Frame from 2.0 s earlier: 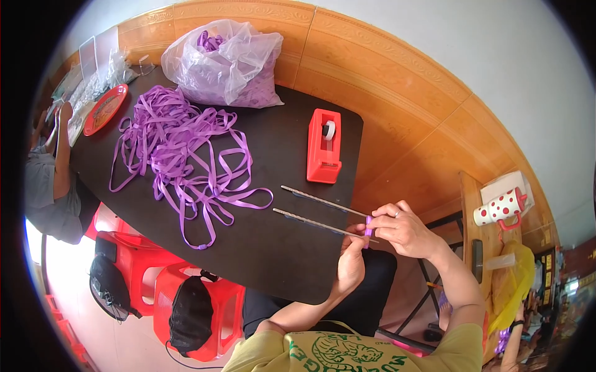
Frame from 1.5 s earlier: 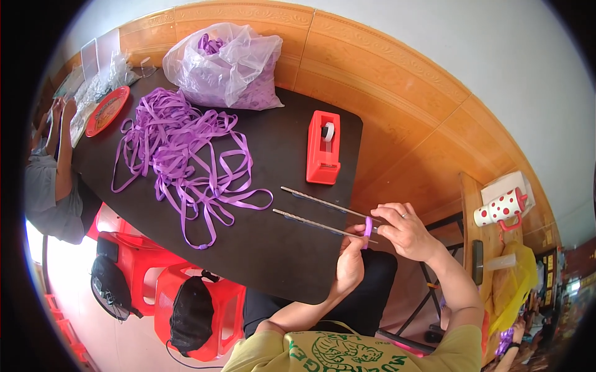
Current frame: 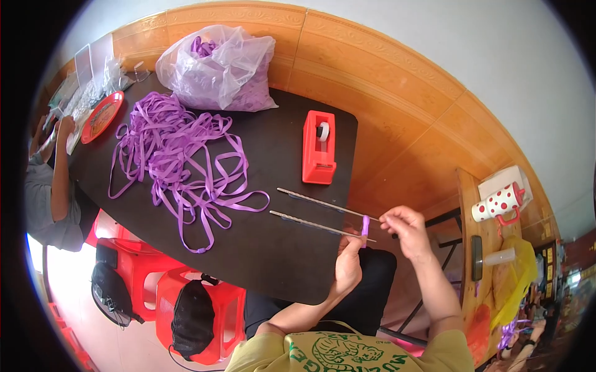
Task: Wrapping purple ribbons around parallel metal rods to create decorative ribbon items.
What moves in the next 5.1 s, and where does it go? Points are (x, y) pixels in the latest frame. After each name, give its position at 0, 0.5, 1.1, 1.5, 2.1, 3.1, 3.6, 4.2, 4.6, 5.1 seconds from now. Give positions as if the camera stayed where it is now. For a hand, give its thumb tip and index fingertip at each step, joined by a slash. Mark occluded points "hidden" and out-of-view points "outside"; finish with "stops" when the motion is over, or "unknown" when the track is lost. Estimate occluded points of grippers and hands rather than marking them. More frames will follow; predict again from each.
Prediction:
purple ribbon: (365, 230) (362, 229) (359, 228) (358, 230) (359, 230) (362, 233) (374, 243) (362, 248) (362, 249) (368, 248)
left hand: (361, 237)/(357, 236) (359, 235)/(357, 235) (355, 237)/(351, 236) (353, 236)/(350, 236) (354, 235)/(350, 236) (355, 239)/(356, 239) (369, 246)/(372, 247) (367, 254)/(367, 248) (363, 255)/(362, 249) (358, 257)/(363, 250)
right hand: (389, 218)/(386, 217) (367, 226)/(361, 209) (368, 225)/(360, 207) (363, 227)/(361, 212) (369, 220)/(371, 207) (366, 219)/(367, 216) (379, 231)/(379, 229) (368, 238)/(370, 235) (368, 239)/(370, 235) (376, 244)/(375, 239)

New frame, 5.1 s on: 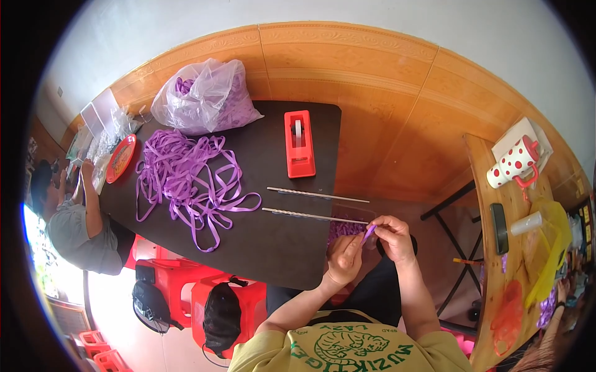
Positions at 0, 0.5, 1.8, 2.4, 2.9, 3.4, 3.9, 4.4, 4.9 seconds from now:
purple ribbon: (242, 202) (242, 202) (272, 242) (305, 248) (342, 249) (371, 273) (380, 250) (354, 211) (347, 215)
left hand: (359, 243)/(362, 235) (358, 297)/(356, 289) (348, 271)/(352, 266) (356, 270)/(366, 250) (222, 218)/(221, 220) (362, 293)/(368, 258) (375, 247)/(383, 240) (354, 226)/(361, 221) (349, 224)/(348, 217)
right hand: (378, 227)/(375, 222) (383, 225)/(384, 221) (352, 280)/(341, 253) (380, 274)/(376, 261) (405, 279)/(409, 273) (396, 259)/(398, 257) (391, 229)/(390, 226) (362, 194)/(357, 192) (348, 227)/(347, 223)

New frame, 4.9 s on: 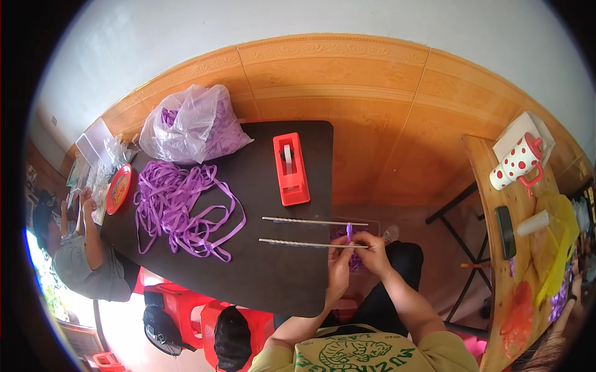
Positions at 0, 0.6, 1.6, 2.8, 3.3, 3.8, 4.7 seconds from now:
purple ribbon: (349, 235) (348, 258) (347, 267) (349, 275) stops
left hand: (351, 245)/(350, 237) (353, 242)/(353, 240) (350, 242)/(355, 236) (341, 308)/(347, 309) (333, 325)/(336, 323) (338, 326)/(339, 326) (341, 325)/(342, 325)
right hand: (351, 246)/(349, 242) (344, 290)/(341, 286) (343, 306)/(340, 305) (349, 251)/(343, 257) (345, 250)/(341, 257) (343, 261)/(340, 267) (340, 299)/(336, 303)

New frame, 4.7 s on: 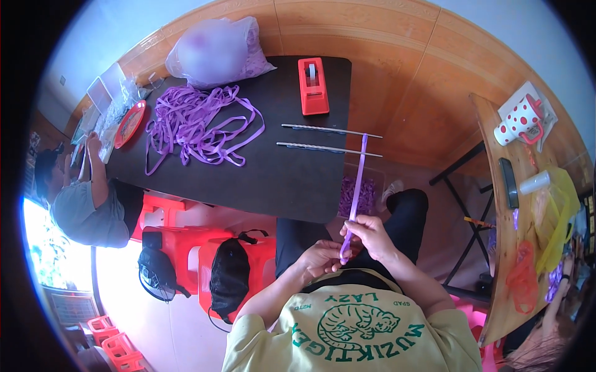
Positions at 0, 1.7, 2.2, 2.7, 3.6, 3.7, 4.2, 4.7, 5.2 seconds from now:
purple ribbon: (357, 197) (357, 199) (356, 202) (358, 200) (359, 182) (357, 181) (362, 179) (363, 178) (366, 172)
left hand: (348, 251)/(349, 254) (347, 263)/(344, 264) (346, 234)/(352, 237) (355, 235)/(358, 227) (355, 200)/(362, 201) (354, 201)/(361, 203) (358, 204)/(366, 208) (355, 214)/(364, 212) (356, 188)/(368, 182)
right hand: (349, 221)/(344, 226) (349, 255)/(347, 257) (345, 263)/(346, 266) (346, 267)/(348, 264) (365, 227)/(363, 225) (380, 202)/(380, 196) (369, 179)/(365, 172) (365, 187)/(364, 183) (365, 195)/(365, 190)

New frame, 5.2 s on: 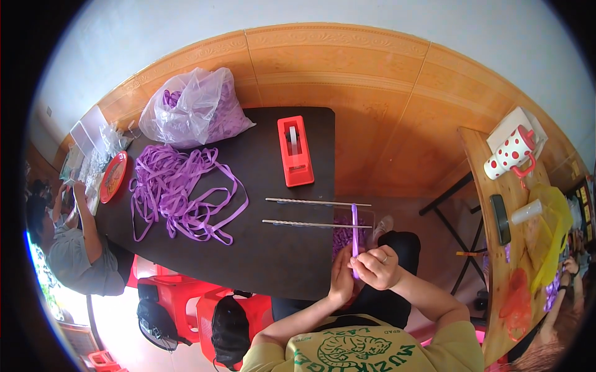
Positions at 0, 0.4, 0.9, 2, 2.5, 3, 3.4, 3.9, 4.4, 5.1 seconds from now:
purple ribbon: (355, 242) (355, 241) (353, 239) (352, 202) (348, 216) (348, 217) (346, 217) (349, 220) (349, 220) (348, 226)
left hand: (346, 254)/(357, 245) (346, 237)/(359, 232) (351, 228)/(355, 224) (353, 213)/(346, 197) (352, 209)/(354, 201) (348, 215)/(351, 208) (352, 234)/(350, 225) (343, 208)/(347, 202) stops
right hand: (356, 264)/(355, 261) (358, 265)/(356, 261) (357, 266)/(354, 261) (349, 180)/(347, 183) (352, 188)/(351, 192) (355, 215)/(352, 200) (350, 216)/(348, 213) (347, 220)/(345, 219) (353, 224)/(350, 218) (348, 237)/(347, 240)

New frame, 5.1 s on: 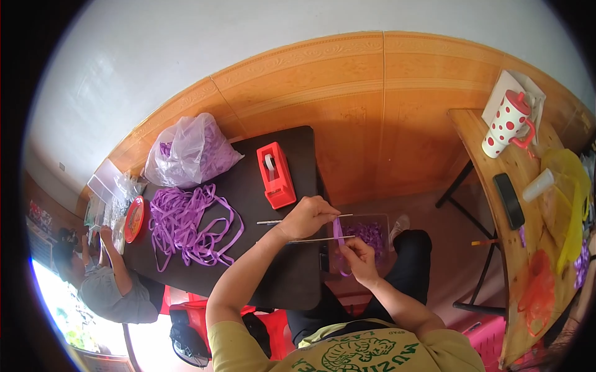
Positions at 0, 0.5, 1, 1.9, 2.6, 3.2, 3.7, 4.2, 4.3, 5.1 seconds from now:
purple ribbon: (339, 236) (344, 242) (340, 246) (340, 248) (345, 240) (343, 240) (336, 244) (339, 213) (341, 214) (344, 228)
left hand: (333, 219)/(337, 214) (336, 217)/(338, 213) (335, 217)/(338, 214) (354, 289)/(343, 268) (348, 270)/(355, 266) (350, 278)/(359, 277) (344, 287)/(350, 278) (346, 237)/(345, 228) (342, 228)/(337, 217) (343, 233)/(346, 229)
right hand: (342, 247)/(341, 250) (348, 268)/(353, 267) (341, 281)/(348, 282) (352, 293)/(347, 289) (364, 284)/(359, 275) (349, 258)/(341, 251) (338, 236)/(333, 232) (332, 195)/(339, 200) (334, 196)/(339, 201) (347, 234)/(344, 235)

